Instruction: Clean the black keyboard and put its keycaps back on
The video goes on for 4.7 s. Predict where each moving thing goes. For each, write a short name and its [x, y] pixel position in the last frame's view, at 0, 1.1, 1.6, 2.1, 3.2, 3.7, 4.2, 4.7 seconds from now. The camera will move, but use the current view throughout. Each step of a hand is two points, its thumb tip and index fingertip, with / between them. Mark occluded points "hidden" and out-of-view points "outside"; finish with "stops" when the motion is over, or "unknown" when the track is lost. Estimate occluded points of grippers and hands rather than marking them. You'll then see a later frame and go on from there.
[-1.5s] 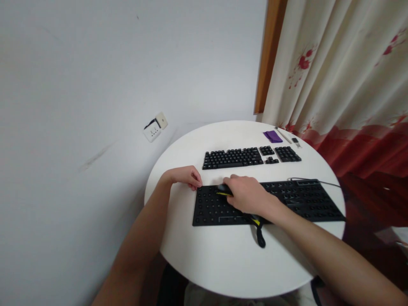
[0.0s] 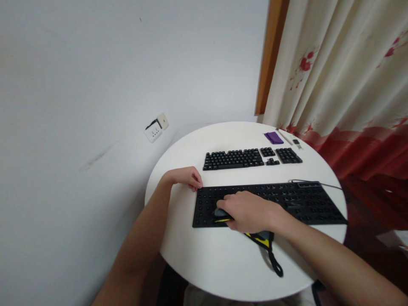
black and yellow cleaning brush: [244, 227] [249, 219] [252, 222] [253, 215] [248, 203] [240, 201] [234, 194] [228, 191]
right hand: [230, 221]/[224, 214] [237, 209]/[232, 206] [239, 213]/[234, 208] [241, 206]/[236, 202] [237, 195]/[234, 190] [231, 191]/[230, 186] [226, 184]/[226, 179] [216, 186]/[215, 182]

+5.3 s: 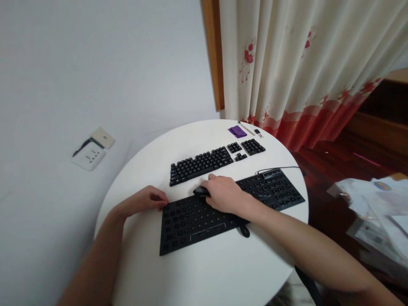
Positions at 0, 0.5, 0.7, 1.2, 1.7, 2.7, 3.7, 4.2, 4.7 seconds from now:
black and yellow cleaning brush: [219, 203] [222, 201] [230, 207] [226, 211] [212, 220] [222, 240] [229, 232] [220, 213] [223, 204]
right hand: [209, 195]/[206, 191] [213, 200]/[201, 198] [222, 214]/[208, 212] [217, 216]/[203, 216] [203, 229]/[190, 227] [219, 241]/[213, 246] [223, 238]/[212, 244] [212, 215]/[199, 213] [212, 203]/[203, 198]

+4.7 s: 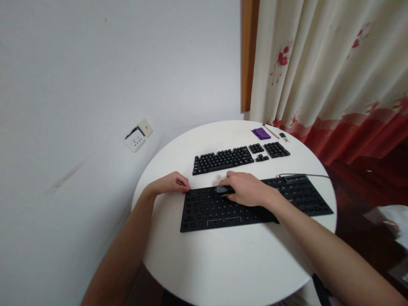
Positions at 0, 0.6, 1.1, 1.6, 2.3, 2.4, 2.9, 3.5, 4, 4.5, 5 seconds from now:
black and yellow cleaning brush: [240, 197] [239, 191] [239, 191] [241, 193] [236, 199] [235, 204] [237, 204] [236, 210] [240, 215] [238, 219] [238, 223]
right hand: [230, 194]/[221, 189] [230, 186]/[223, 180] [231, 184]/[226, 179] [233, 184]/[227, 181] [227, 194]/[220, 189] [225, 204]/[215, 201] [228, 200]/[220, 196] [228, 208]/[219, 207] [233, 214]/[226, 214] [229, 219]/[221, 222] [230, 224]/[223, 228]

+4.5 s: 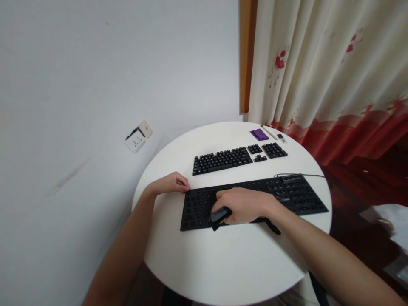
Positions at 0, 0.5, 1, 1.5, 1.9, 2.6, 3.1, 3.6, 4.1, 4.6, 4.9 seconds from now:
black and yellow cleaning brush: [237, 218] [237, 221] [235, 219] [236, 218] [240, 214] [239, 207] [240, 202] [239, 205] [241, 206] [241, 210] [238, 207]
right hand: [228, 218]/[221, 220] [229, 222]/[223, 226] [227, 219]/[220, 222] [229, 219]/[222, 221] [231, 215]/[224, 216] [227, 205]/[217, 200] [231, 200]/[221, 196] [230, 202]/[219, 197] [232, 203]/[222, 199] [232, 210]/[220, 207] [227, 207]/[217, 201]

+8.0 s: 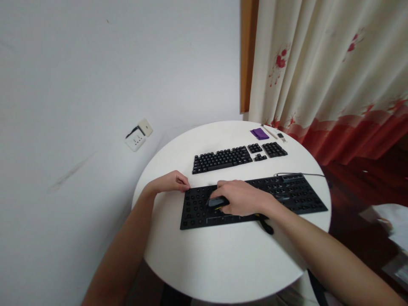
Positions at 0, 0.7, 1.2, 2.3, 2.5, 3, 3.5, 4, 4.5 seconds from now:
black and yellow cleaning brush: [235, 208] [240, 228] [235, 204] [242, 197] [245, 204] [245, 197] [244, 204] [251, 215] [244, 194]
right hand: [224, 209]/[214, 206] [228, 231]/[220, 234] [224, 200]/[218, 197] [230, 192]/[224, 187] [238, 206]/[228, 204] [235, 194]/[227, 187] [234, 202]/[222, 196] [240, 220]/[228, 218] [234, 189]/[228, 182]

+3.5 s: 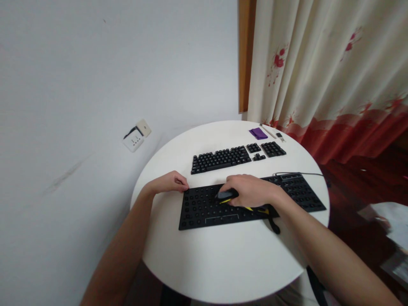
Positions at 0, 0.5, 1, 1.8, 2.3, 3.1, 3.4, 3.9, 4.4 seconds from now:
black and yellow cleaning brush: [243, 203] [250, 215] [243, 193] [247, 189] [243, 201] [239, 196] [246, 218] [249, 218] [249, 221]
right hand: [232, 202]/[221, 196] [239, 220]/[227, 218] [233, 188]/[226, 182] [240, 181]/[237, 178] [234, 204]/[221, 200] [228, 193]/[222, 185] [234, 224]/[222, 222] [237, 222]/[224, 221] [237, 230]/[225, 229]

